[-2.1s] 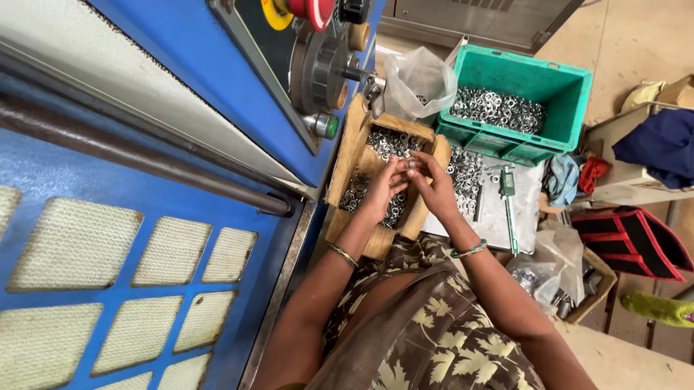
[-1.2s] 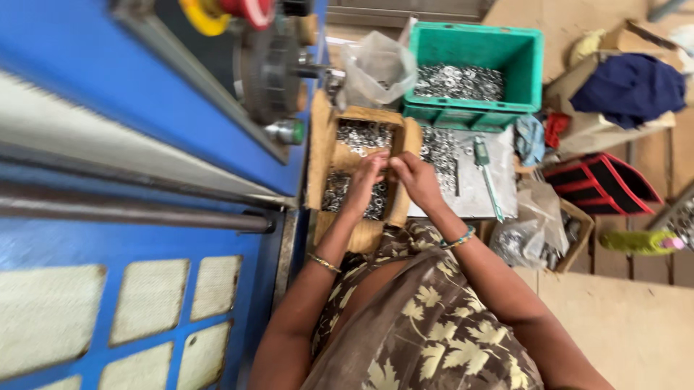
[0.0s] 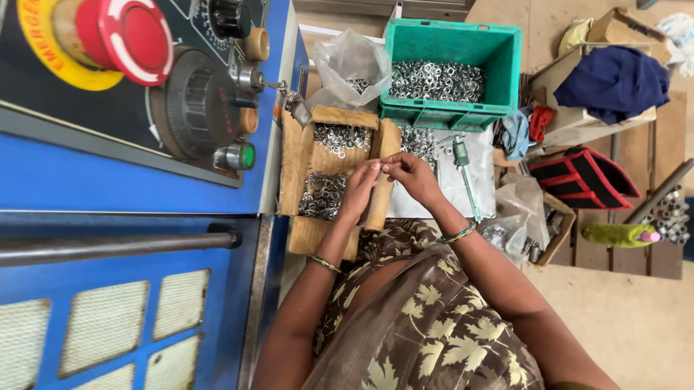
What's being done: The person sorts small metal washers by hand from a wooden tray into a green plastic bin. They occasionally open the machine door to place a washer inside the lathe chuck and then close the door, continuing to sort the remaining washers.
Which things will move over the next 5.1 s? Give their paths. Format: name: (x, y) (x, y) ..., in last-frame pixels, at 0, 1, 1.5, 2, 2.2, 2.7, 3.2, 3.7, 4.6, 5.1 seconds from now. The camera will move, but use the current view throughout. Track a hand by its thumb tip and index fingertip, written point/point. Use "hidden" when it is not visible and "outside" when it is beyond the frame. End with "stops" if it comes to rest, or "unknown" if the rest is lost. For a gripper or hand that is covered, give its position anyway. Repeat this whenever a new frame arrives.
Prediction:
handful of small metal washers: (382, 165) hidden hidden hidden hidden hidden hidden hidden (356, 177) (356, 181)
left hand: (374, 166)/(382, 163) (333, 198)/(333, 192) (336, 213)/(336, 203) (338, 213)/(335, 207) (337, 209)/(332, 205) (336, 196)/(332, 195) (329, 194)/(331, 190) (331, 188)/(334, 186) (330, 187)/(332, 190) (326, 179)/(331, 189)
right hand: (387, 169)/(386, 165) (369, 182)/(361, 175) (367, 182)/(366, 183) (365, 184)/(360, 183) (360, 192)/(357, 187) (351, 184)/(345, 180) (348, 198)/(344, 195) (345, 207)/(343, 200) (362, 173)/(355, 169) (342, 198)/(338, 189)

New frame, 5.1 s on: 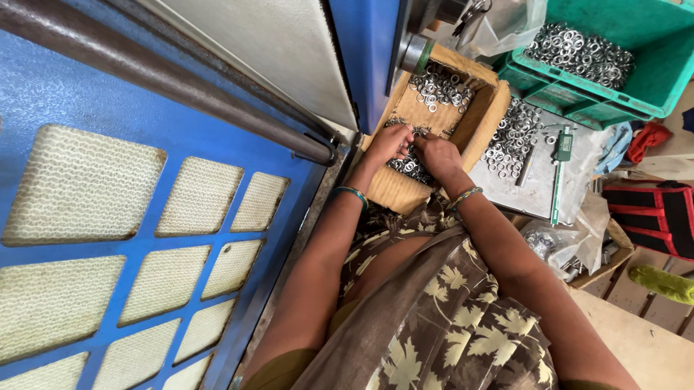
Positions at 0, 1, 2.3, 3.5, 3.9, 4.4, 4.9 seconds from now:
handful of small metal washers: (442, 138) (437, 145) hidden (424, 149) (424, 146) stops
left hand: (409, 128)/(410, 140) (402, 151)/(403, 152) (401, 129)/(401, 140) (413, 154)/(414, 143) (413, 147)/(411, 141) (409, 137)/(410, 132) (413, 138)/(412, 134)
right hand: (418, 152)/(416, 142) (441, 132)/(437, 131) (415, 160)/(410, 154) (423, 142)/(421, 142) (425, 142)/(419, 139) (428, 144)/(421, 141) (427, 138)/(422, 138)

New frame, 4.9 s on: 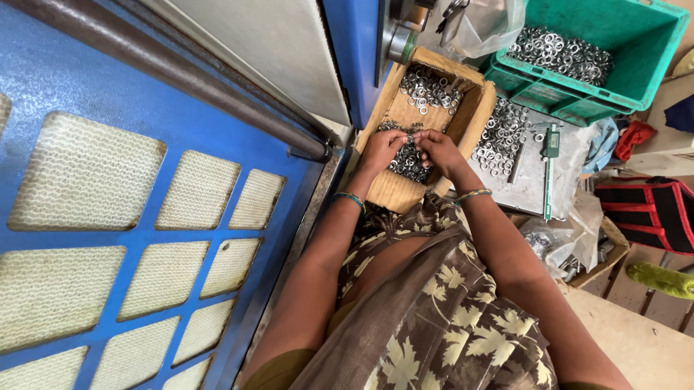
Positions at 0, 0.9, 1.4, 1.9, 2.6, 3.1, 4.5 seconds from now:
handful of small metal washers: (416, 142) (412, 141) (422, 147) (433, 146) hidden hidden hidden
left hand: (405, 140)/(404, 136) (403, 145)/(406, 138) (400, 143)/(399, 139) (406, 157)/(408, 152) (406, 159)/(406, 153) (396, 129)/(399, 139) (418, 145)/(411, 146)
right hand: (419, 139)/(414, 139) (415, 140)/(414, 144) (420, 141)/(417, 142) (435, 138)/(428, 135) (431, 166)/(431, 162) (417, 163)/(424, 160) (424, 152)/(423, 152)

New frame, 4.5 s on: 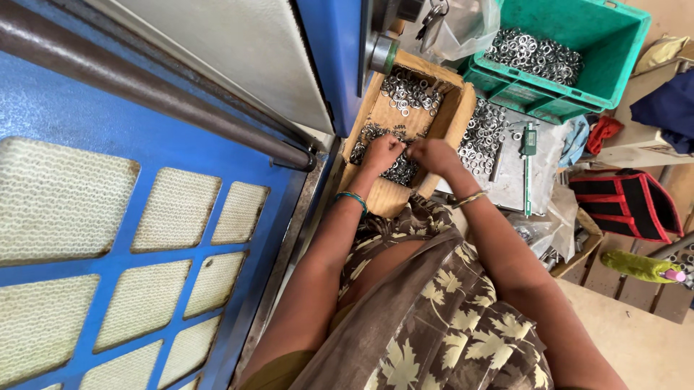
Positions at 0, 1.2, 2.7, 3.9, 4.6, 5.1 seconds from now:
handful of small metal washers: hidden (411, 147) hidden (408, 132) (443, 138) hidden
left hand: (405, 145)/(397, 145) (388, 158)/(387, 154) (393, 148)/(393, 148) (402, 157)/(399, 151) (404, 153)/(401, 150) (389, 129)/(397, 136)
right hand: (411, 152)/(409, 151) (411, 141)/(414, 150) (414, 148)/(413, 147) (413, 127)/(409, 129) (444, 116)/(439, 130) (415, 138)/(415, 139)

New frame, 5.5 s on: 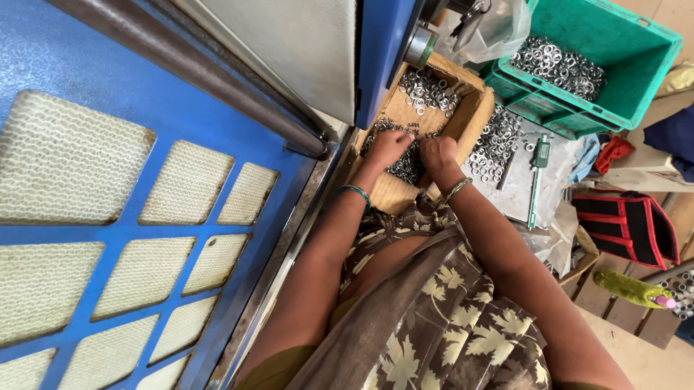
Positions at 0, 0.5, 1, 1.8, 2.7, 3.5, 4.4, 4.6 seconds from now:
handful of small metal washers: hidden hidden (444, 132) hidden (432, 149) (452, 152) (517, 129) hidden
left hand: (413, 135)/(404, 146) (402, 154)/(403, 155) (402, 153)/(400, 155) (400, 147)/(399, 150) (390, 120)/(405, 130) (461, 140)/(465, 142) (429, 125)/(431, 121) (428, 124)/(430, 119)
right hand: (428, 148)/(428, 151) (425, 150)/(426, 153) (441, 121)/(435, 124) (424, 145)/(423, 144) (435, 136)/(426, 136) (450, 136)/(441, 138) (528, 118)/(519, 115) (541, 106)/(520, 110)

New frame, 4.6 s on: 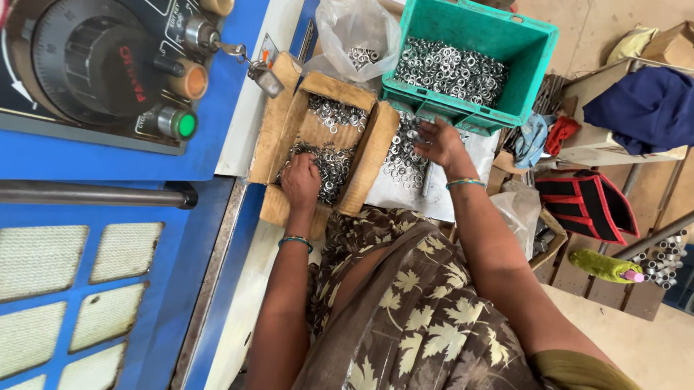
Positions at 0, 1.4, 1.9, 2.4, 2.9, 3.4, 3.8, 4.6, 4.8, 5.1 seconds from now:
left hand: (310, 163)/(311, 157) (301, 173)/(306, 168) (298, 174)/(300, 174) (305, 171)/(310, 164) (308, 171)/(314, 166) (309, 171)/(311, 169) (307, 176)/(308, 169) (309, 175)/(310, 173) (309, 175)/(309, 173) (301, 172)/(304, 159)
right hand: (437, 119)/(421, 124) (338, 145)/(336, 140) (339, 150)/(342, 150) (324, 159)/(322, 151) (318, 162)/(324, 156) (336, 144)/(335, 141) (343, 159)/(344, 158) (322, 179)/(322, 161) (320, 177)/(317, 156) (319, 169)/(325, 160)

